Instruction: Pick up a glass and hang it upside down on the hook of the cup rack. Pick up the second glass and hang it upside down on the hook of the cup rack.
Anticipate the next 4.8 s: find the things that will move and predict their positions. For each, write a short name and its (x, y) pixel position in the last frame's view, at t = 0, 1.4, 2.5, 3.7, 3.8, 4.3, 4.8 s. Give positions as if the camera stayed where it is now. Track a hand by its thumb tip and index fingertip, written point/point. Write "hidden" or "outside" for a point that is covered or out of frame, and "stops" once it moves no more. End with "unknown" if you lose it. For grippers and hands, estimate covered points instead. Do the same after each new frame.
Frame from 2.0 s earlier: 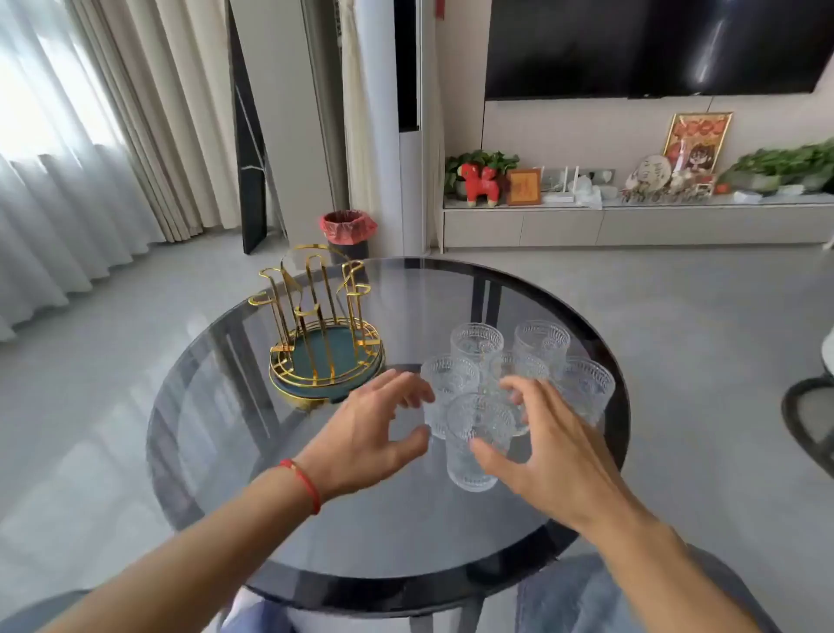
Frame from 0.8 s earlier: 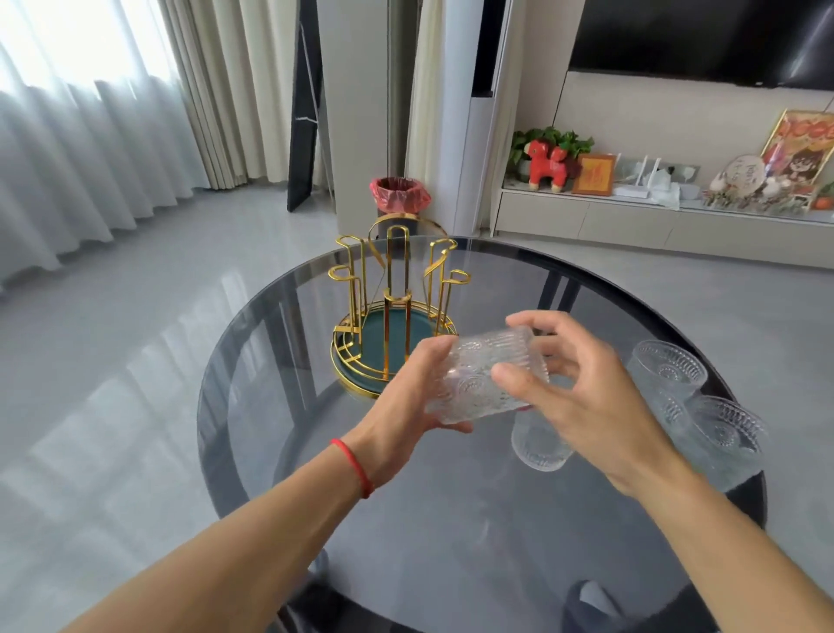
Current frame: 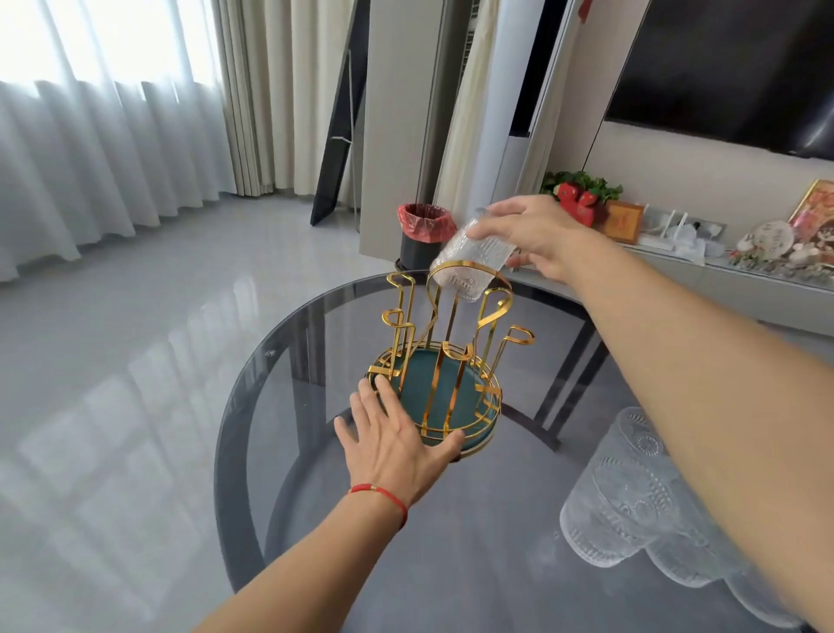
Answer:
clear ribbed glass: (472, 258) (448, 305) stops
clear ribbed glass: (607, 519) (618, 510) (525, 454) (414, 221) (402, 233) (397, 295) (392, 309)
left hand: (459, 421)/(379, 372) (456, 422)/(424, 405) (555, 475)/(508, 408) (446, 441)/(434, 422) (448, 439)/(433, 424) (448, 440)/(432, 427) (454, 429)/(435, 428)
right hand: (467, 237)/(481, 217) (611, 484)/(594, 443) (584, 456)/(547, 436) (404, 185)/(442, 158) (384, 200)/(425, 169) (378, 288)/(395, 239) (398, 296)/(400, 254)

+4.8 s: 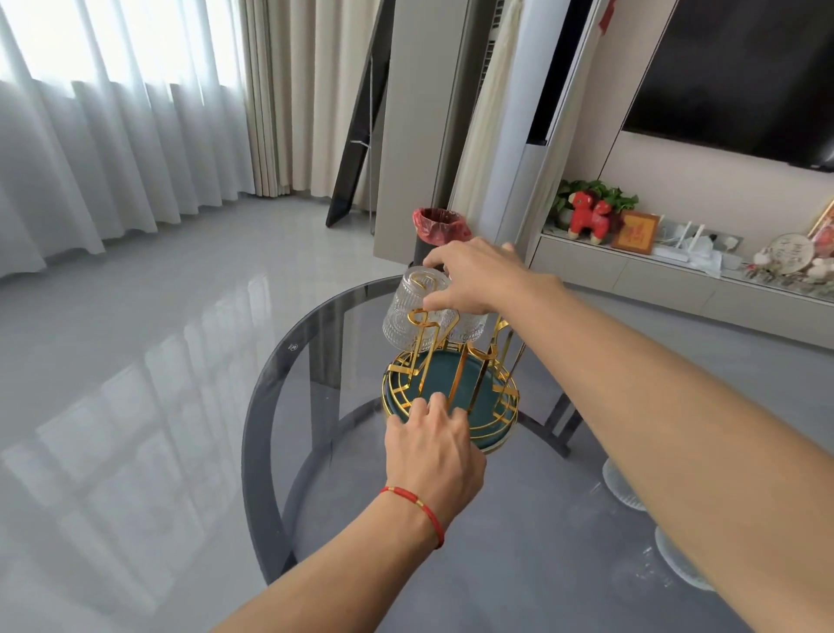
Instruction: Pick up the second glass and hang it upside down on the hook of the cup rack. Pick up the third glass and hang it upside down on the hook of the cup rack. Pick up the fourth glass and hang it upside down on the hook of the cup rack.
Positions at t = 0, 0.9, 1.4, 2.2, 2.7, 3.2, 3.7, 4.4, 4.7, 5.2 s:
clear ribbed glass: (622, 486) (635, 457) (576, 470) (580, 445) (639, 335) (572, 268) (533, 294) (524, 325) stops
clear ribbed glass: (680, 561) (680, 561) (680, 561) (680, 561) (680, 561) (680, 561) (680, 561) (680, 561) (680, 561) (712, 530)
left hand: (473, 427)/(454, 425) (534, 464)/(537, 451) (593, 534)/(574, 419) (598, 482)/(531, 398) (498, 520)/(484, 450) (499, 491)/(476, 461) (501, 480)/(486, 449) (526, 452)/(519, 430) (615, 510)/(600, 448) (635, 546)/(614, 478)
right hand: (421, 296)/(424, 255) (622, 455)/(673, 402) (560, 501)/(595, 405) (606, 432)/(573, 426) (650, 315)/(676, 313) (560, 262)/(585, 210) (524, 308)/(530, 247) (609, 325)/(602, 293) (732, 473)/(722, 432) (700, 550)/(741, 492)

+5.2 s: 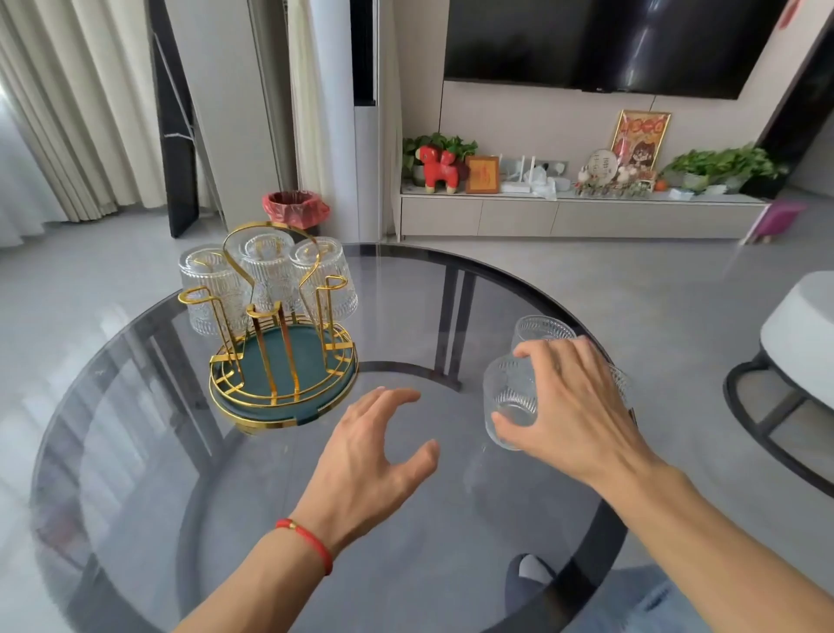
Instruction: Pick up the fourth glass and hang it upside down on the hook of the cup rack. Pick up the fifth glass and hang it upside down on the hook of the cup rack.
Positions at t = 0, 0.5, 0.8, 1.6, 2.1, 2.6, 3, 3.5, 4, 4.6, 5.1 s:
clear ribbed glass: (517, 401) (428, 415) (359, 394) (221, 241) (204, 301) (207, 335) stops
clear ribbed glass: (612, 388) (612, 388) (612, 388) (612, 388) (612, 388) (612, 388) (612, 388) (612, 388) (581, 397) (389, 404) (398, 348)
left hand: (437, 436)/(420, 387) (450, 461)/(419, 382) (376, 398)/(335, 372) (335, 464)/(331, 418) (333, 458)/(327, 419) (325, 458)/(328, 415) (332, 410)/(328, 392) (426, 454)/(437, 393) (455, 472)/(456, 397) (421, 423)/(363, 367) (363, 406)/(325, 360)
right hand: (500, 420)/(523, 362) (415, 448)/(427, 354) (398, 383)/(374, 383) (216, 231)/(235, 164) (173, 300)/(193, 232) (175, 328)/(206, 276) (253, 321)/(257, 294) (533, 406)/(548, 366) (549, 422)/(588, 353) (434, 388)/(424, 382) (416, 334)/(440, 324)

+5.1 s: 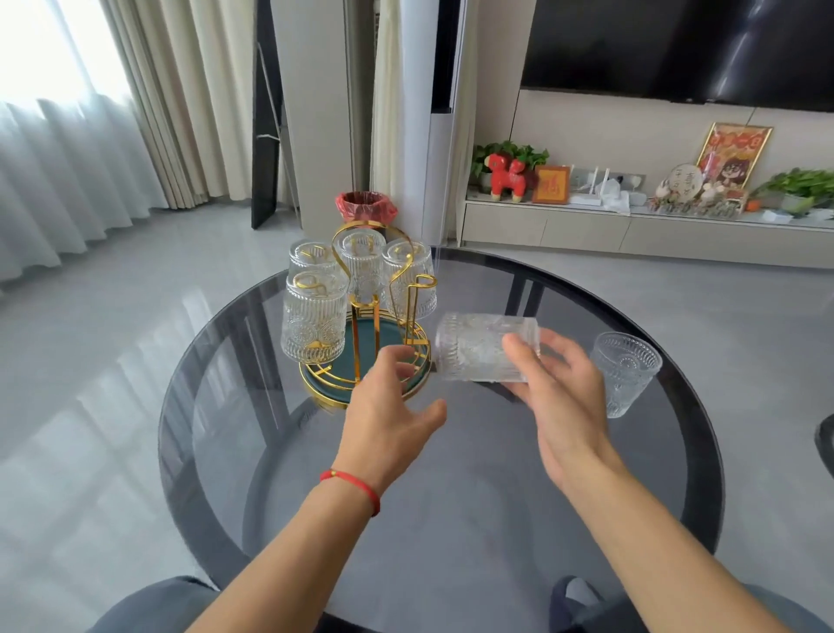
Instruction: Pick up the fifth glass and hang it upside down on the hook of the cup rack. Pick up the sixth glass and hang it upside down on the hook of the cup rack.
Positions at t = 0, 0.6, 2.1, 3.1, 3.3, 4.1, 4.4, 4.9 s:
clear ribbed glass: (486, 348) (424, 283) (418, 328) stops
clear ribbed glass: (622, 372) (622, 372) (574, 368) (396, 296) (380, 289) (366, 325) stops
left hand: (446, 400)/(412, 352) (419, 431)/(404, 394) (491, 405)/(488, 370) (361, 343)/(370, 343) (378, 381)/(376, 369) (396, 444)/(383, 424) (396, 446)/(387, 425) (428, 441)/(430, 393)
right hand: (504, 337)/(524, 330) (415, 264)/(462, 231) (544, 378)/(606, 300) (391, 297)/(422, 239) (365, 292)/(390, 224) (339, 318)/(362, 280) (353, 308)/(376, 280) (442, 330)/(433, 280)

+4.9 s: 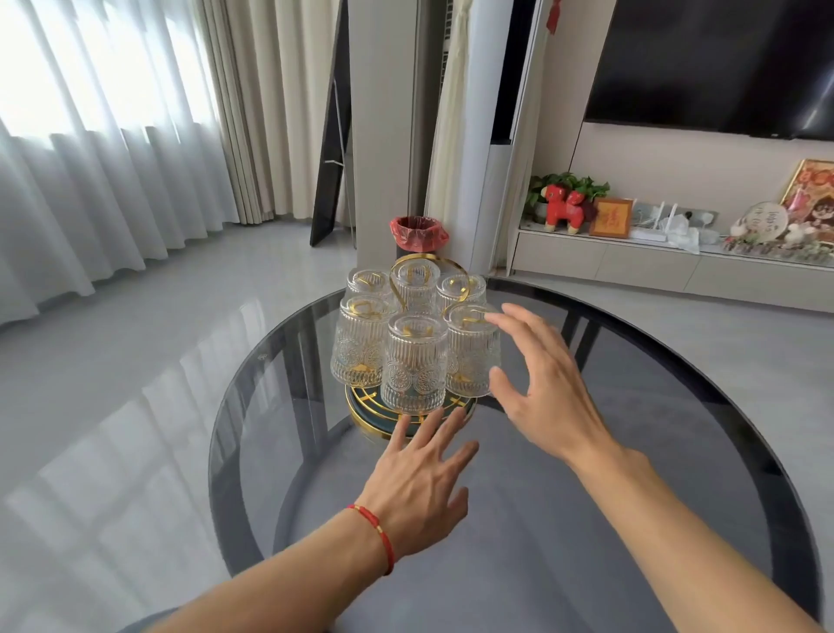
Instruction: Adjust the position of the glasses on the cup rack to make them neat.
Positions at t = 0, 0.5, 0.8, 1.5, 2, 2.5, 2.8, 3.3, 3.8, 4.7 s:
left hand: (469, 484)/(475, 433) (459, 481)/(461, 441) (459, 478)/(460, 441) (459, 476)/(460, 442) (456, 477)/(456, 448) (452, 481)/(454, 455) (451, 481)/(454, 454) (450, 480)/(455, 455) (452, 478)/(455, 453) (445, 479)/(452, 452)
right hand: (493, 369)/(487, 317) (482, 368)/(465, 322) (496, 361)/(478, 321) (495, 359)/(479, 319) (501, 322)/(498, 282) (486, 254)/(467, 260) (494, 251)/(466, 265) (481, 260)/(463, 279) (487, 250)/(464, 270) (413, 221)/(404, 250)

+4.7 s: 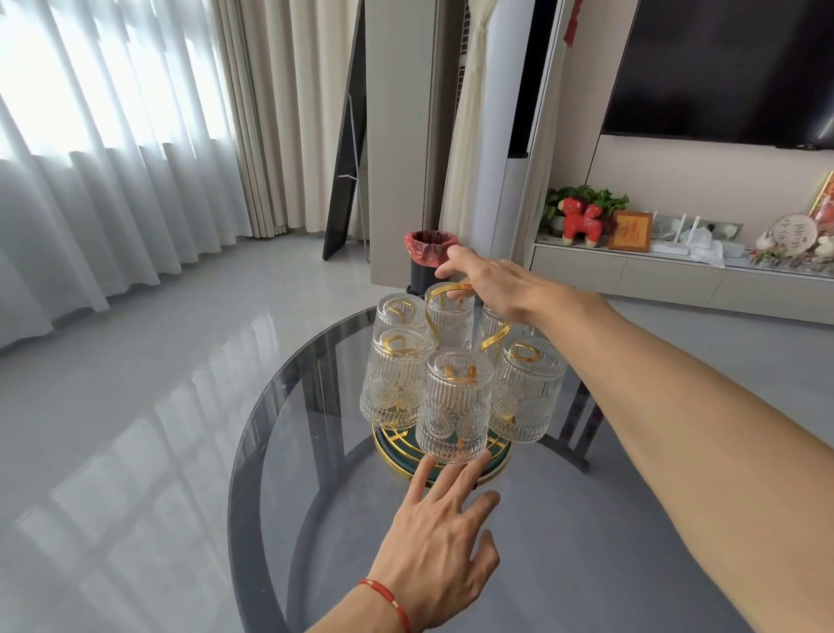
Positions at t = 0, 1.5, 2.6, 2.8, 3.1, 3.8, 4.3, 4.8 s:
clear ribbed glass: (400, 312) (400, 312) (400, 312) (400, 312) (389, 314) (389, 313) (382, 316) (382, 316)
right hand: (450, 247)/(436, 275) (425, 260)/(438, 276) (388, 249)/(401, 316) (381, 250)/(396, 312) (373, 255)/(392, 309) (384, 262)/(395, 302) (398, 373)/(400, 330) (381, 410)/(371, 340)

